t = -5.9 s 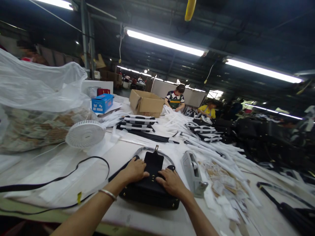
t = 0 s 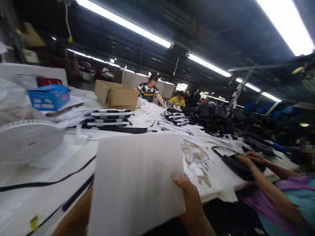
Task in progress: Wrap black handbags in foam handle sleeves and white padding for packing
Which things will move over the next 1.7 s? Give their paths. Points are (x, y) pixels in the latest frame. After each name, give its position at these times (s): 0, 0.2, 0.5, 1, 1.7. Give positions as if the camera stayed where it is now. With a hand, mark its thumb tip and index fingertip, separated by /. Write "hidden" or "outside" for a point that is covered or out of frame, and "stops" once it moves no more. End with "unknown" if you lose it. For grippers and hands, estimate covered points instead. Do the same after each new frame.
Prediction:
white foam padding sheet: (138, 180) (140, 172) (137, 168) (133, 164) (129, 172)
right hand: (177, 180)/(168, 168) (162, 172)/(160, 163) (160, 164)/(155, 154) (152, 158)/(157, 146) (151, 169)/(150, 152)

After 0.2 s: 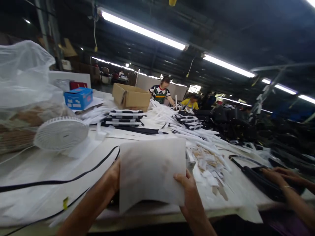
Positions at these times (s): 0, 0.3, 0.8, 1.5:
white foam padding sheet: (153, 172) (150, 167) (145, 163) (142, 170)
right hand: (175, 175)/(172, 165) (173, 166)/(168, 155) (164, 159)/(169, 148) (163, 171)/(162, 154)

